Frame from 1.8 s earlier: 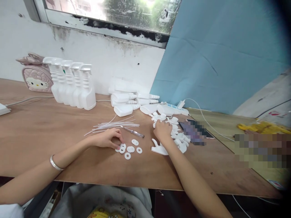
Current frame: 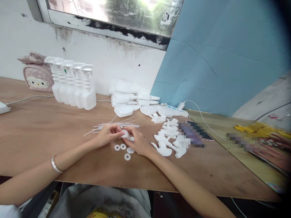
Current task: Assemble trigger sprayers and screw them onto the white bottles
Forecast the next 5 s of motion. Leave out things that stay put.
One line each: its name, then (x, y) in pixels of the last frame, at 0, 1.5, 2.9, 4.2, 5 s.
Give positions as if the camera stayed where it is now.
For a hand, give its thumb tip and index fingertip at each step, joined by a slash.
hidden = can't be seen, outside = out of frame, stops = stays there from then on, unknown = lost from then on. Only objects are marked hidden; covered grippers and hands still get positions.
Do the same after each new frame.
left hand: (126, 133)/(121, 136) (124, 142)/(123, 139) (125, 141)/(123, 137) (123, 139)/(122, 137) (103, 122)/(103, 125)
right hand: (125, 139)/(125, 129) (125, 143)/(122, 140) (125, 142)/(124, 134) (124, 142)/(124, 133) (124, 142)/(124, 132)

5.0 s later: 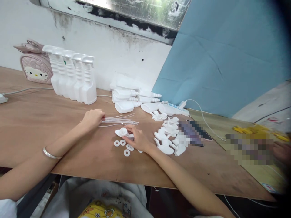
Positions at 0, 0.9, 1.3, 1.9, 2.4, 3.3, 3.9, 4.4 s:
thin white dip tube: hidden (109, 104) (109, 105) (109, 105) (109, 105) (116, 107) (138, 118) (143, 123)
left hand: (103, 117)/(103, 120) (112, 108)/(111, 108) (113, 111)/(112, 109) (114, 113)/(112, 111) (114, 113)/(111, 111) (124, 128)/(123, 128) (125, 127)/(123, 129) (124, 129)/(121, 130)

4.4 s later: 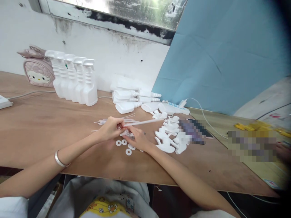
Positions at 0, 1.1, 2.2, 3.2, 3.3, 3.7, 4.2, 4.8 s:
white trigger sprayer head: (126, 133) (126, 133) (126, 126) (125, 133) (126, 132) (136, 121) (148, 119) (159, 115)
thin white dip tube: (143, 122) (138, 115) (114, 108) (125, 108) (124, 110) (128, 109) (139, 107) (137, 103)
white plastic bottle: (126, 107) (126, 107) (126, 107) (126, 107) (126, 107) (126, 107) (127, 106) (109, 107)
left hand: (125, 129)/(122, 130) (126, 129)/(126, 124) (127, 130)/(126, 125) (125, 125)/(123, 124) (125, 125)/(121, 122) (124, 123)/(127, 114) (127, 112)/(119, 102) (97, 103)/(97, 103)
right hand: (125, 137)/(123, 128) (124, 137)/(124, 128) (129, 132)/(132, 123) (124, 140)/(128, 121) (124, 139)/(127, 123) (135, 122)/(132, 119) (147, 116)/(146, 117) (159, 110)/(158, 112)

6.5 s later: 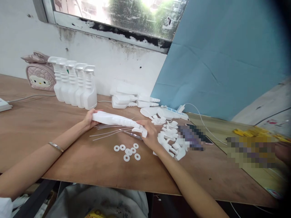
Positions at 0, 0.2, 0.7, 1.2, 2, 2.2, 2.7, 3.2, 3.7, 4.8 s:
white trigger sprayer head: (141, 130) (138, 134) (142, 127) (146, 126) (147, 124) (149, 124) (149, 123) (144, 126) (134, 130) (80, 91)
white plastic bottle: (112, 119) (112, 120) (113, 120) (115, 117) (116, 118) (116, 117) (115, 117) (115, 115) (98, 119) (85, 107)
left hand: (98, 113)/(104, 110) (99, 113)/(105, 111) (101, 114)/(105, 110) (105, 119)/(106, 105) (107, 123)/(106, 111) (108, 122)/(105, 111) (106, 116)/(103, 111) (100, 112)/(102, 111) (118, 123)/(130, 117) (95, 106)/(93, 93)
right hand: (138, 129)/(136, 123) (137, 131)/(134, 127) (136, 128)/(141, 132) (140, 123)/(140, 126) (142, 123)/(141, 125) (144, 121)/(143, 123) (144, 120)/(142, 123) (146, 118)/(141, 125) (134, 130)/(127, 126) (127, 139)/(120, 131)

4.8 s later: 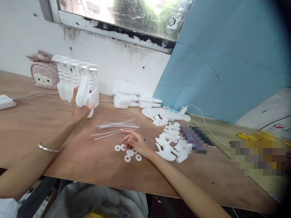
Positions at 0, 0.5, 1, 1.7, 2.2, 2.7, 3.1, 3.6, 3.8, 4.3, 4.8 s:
white trigger sprayer head: (83, 90) (76, 83) (96, 73) (102, 71) (99, 70) stops
white plastic bottle: (87, 106) (87, 106) (97, 103) (101, 98) stops
white ring gasket: (118, 148) (118, 148) (118, 148) (118, 148) (118, 148) (118, 148) (118, 148) (118, 144) (121, 133) (126, 134) (126, 134)
white trigger sprayer head: (163, 140) (163, 140) (163, 140) (163, 140) (163, 140) (163, 140) (166, 142) (153, 129) (136, 129) (128, 136) (128, 137)
left hand: (97, 105)/(96, 93) (91, 98)/(93, 90) (102, 98)/(95, 97) (100, 109)/(94, 110) (99, 108)/(91, 112) unknown
right hand: (128, 139)/(122, 131) (128, 137)/(122, 134) (127, 137)/(122, 136) (127, 138)/(121, 136) (130, 134)/(126, 134) (152, 130)/(150, 128) (158, 135)/(157, 134) (151, 133)/(146, 127) (142, 132)/(136, 123) (126, 140)/(126, 130) (125, 139)/(125, 131)

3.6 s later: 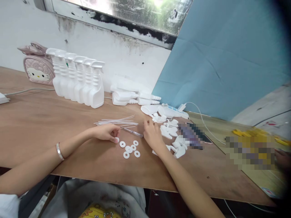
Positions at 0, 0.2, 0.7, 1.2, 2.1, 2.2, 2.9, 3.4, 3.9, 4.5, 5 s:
white ring gasket: (116, 140) (120, 130) (125, 131) (125, 131) (125, 132) (125, 132) (124, 132) (124, 130) (124, 132) (124, 132) (125, 129)
white trigger sprayer head: (152, 125) (135, 126) (127, 133) stops
left hand: (119, 142)/(117, 138) (123, 130)/(122, 128) (126, 128)/(122, 129) (125, 130)/(122, 130) (124, 135)/(123, 132) (124, 135)/(123, 132) (125, 134)/(122, 133) (125, 135)/(121, 131) (124, 135)/(121, 132) (122, 134)/(124, 131) (122, 131)/(123, 128)
right hand: (150, 130)/(145, 124) (141, 129)/(135, 120) (125, 137)/(125, 127) (124, 136)/(124, 128) (125, 136)/(126, 134) (125, 136)/(126, 134) (124, 136)/(125, 135) (124, 136)/(126, 130) (124, 137)/(125, 128) (125, 137)/(125, 128) (131, 130)/(128, 124)

